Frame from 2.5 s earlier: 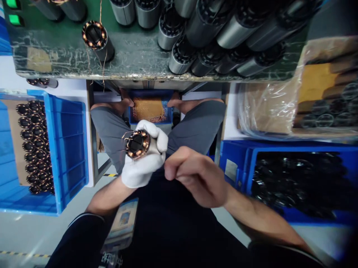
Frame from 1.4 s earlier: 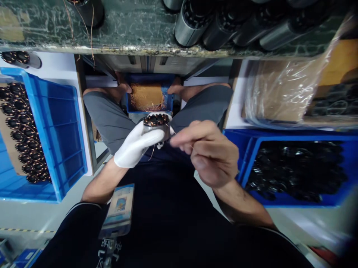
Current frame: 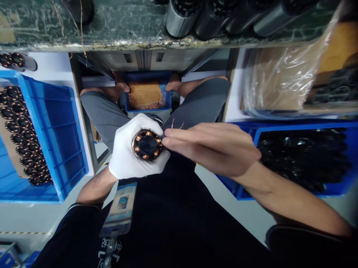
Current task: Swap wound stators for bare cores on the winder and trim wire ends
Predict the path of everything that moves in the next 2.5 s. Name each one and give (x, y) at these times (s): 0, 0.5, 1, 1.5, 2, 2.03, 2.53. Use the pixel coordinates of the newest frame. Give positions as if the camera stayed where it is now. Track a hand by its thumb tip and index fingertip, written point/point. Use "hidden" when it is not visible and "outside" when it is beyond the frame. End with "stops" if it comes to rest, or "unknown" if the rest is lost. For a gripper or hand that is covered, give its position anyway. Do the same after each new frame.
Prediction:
copper-wound stator: (148, 145) (157, 151) (162, 132) (164, 136) (165, 146) (163, 152) (169, 141)
left hand: (163, 148)/(160, 135) (161, 146)/(166, 140) (154, 147)/(157, 143) (170, 143)/(173, 126) (178, 147)/(169, 147) (177, 148)/(169, 146) (180, 152)/(176, 139)
right hand: (177, 146)/(170, 144) (164, 143)/(157, 143) (172, 144)/(189, 153) (188, 149)/(184, 127) (178, 152)/(202, 154) (180, 151)/(204, 152) (182, 149)/(194, 154)

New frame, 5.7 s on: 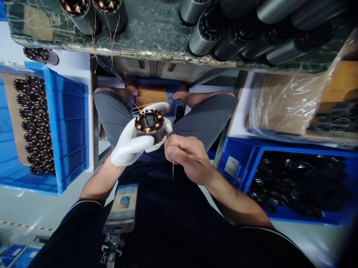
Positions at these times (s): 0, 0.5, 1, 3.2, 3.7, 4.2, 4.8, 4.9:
copper-wound stator: (150, 125) (149, 126) (163, 141) (172, 149) (178, 158) (173, 151) (3, 28) (8, 9)
left hand: (158, 140)/(166, 112) (164, 126)/(162, 118) (179, 150)/(175, 118) (176, 174)/(168, 153) (181, 157)/(185, 150) (178, 152)/(182, 146) (31, 34)/outside (37, 17)/outside
right hand: (164, 149)/(175, 161) (160, 158)/(173, 166) (164, 133)/(164, 130) (185, 147)/(194, 157) (198, 174)/(191, 168) (196, 175)/(194, 158) (173, 136)/(170, 133) (157, 126)/(154, 123)

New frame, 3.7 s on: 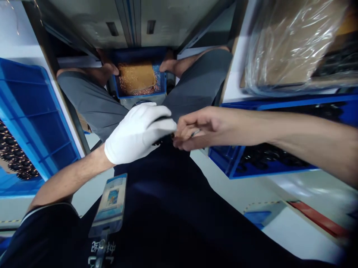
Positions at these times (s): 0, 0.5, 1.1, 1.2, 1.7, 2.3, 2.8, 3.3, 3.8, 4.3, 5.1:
copper-wound stator: (162, 137) (156, 129) outside outside outside outside outside outside hidden hidden hidden
copper-wound stator: hidden hidden hidden hidden hidden (61, 128) (107, 108) (64, 105) (96, 123) (110, 119) (106, 109)
right hand: (182, 151)/(178, 145) (180, 152)/(180, 133) (145, 111)/(143, 108) (120, 100)/(117, 97) unknown

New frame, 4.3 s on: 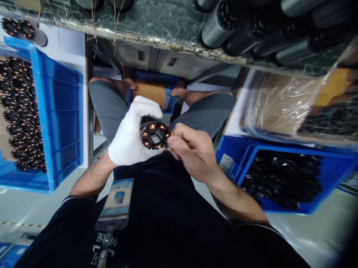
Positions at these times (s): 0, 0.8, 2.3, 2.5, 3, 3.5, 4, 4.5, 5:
copper-wound stator: (155, 135) (143, 123) (158, 145) (163, 156) (160, 157) (172, 149) (172, 151) (169, 151) (175, 159)
left hand: (174, 155)/(159, 114) (163, 125)/(159, 117) (160, 144)/(162, 139) (165, 154)/(171, 147) unknown
right hand: (173, 145)/(172, 151) (153, 167)/(159, 175) (173, 142)/(163, 131) (170, 152)/(172, 152) (178, 153)/(186, 161) (182, 150)/(190, 157) (199, 175)/(187, 157) (192, 165)/(204, 163) (190, 162)/(197, 167)

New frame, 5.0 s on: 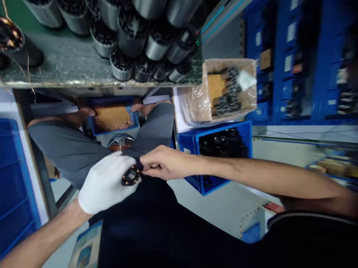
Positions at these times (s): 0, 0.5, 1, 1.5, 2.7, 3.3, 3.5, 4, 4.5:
copper-wound stator: (131, 176) (115, 172) (85, 182) (65, 169) (91, 150) (97, 162) (101, 161) (106, 160) (115, 155)
blue-handled wire cutters: hidden hidden outside (129, 153) (100, 141) (114, 145) (115, 159) (124, 162) (124, 156)
left hand: (135, 174)/(135, 169) (127, 178)/(125, 171) (99, 180)/(92, 166) (90, 162)/(62, 150) (103, 147)/(92, 139) (110, 179)/(117, 162) (117, 172)/(114, 158) (121, 168)/(114, 159) (126, 161)/(117, 154)
right hand: (142, 173)/(150, 175) outside unknown

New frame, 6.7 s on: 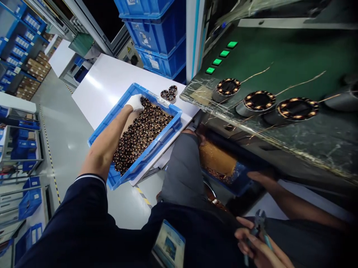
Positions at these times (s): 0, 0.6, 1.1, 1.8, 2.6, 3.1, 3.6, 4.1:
copper-wound stator: (226, 90) (227, 91) (239, 127) (273, 223) (275, 219) (278, 240) (271, 237) (265, 231)
blue-handled wire cutters: (254, 229) (248, 224) (279, 253) (316, 267) (341, 240) outside outside outside
left hand: (144, 110)/(145, 100) (230, 103)/(228, 92) unknown

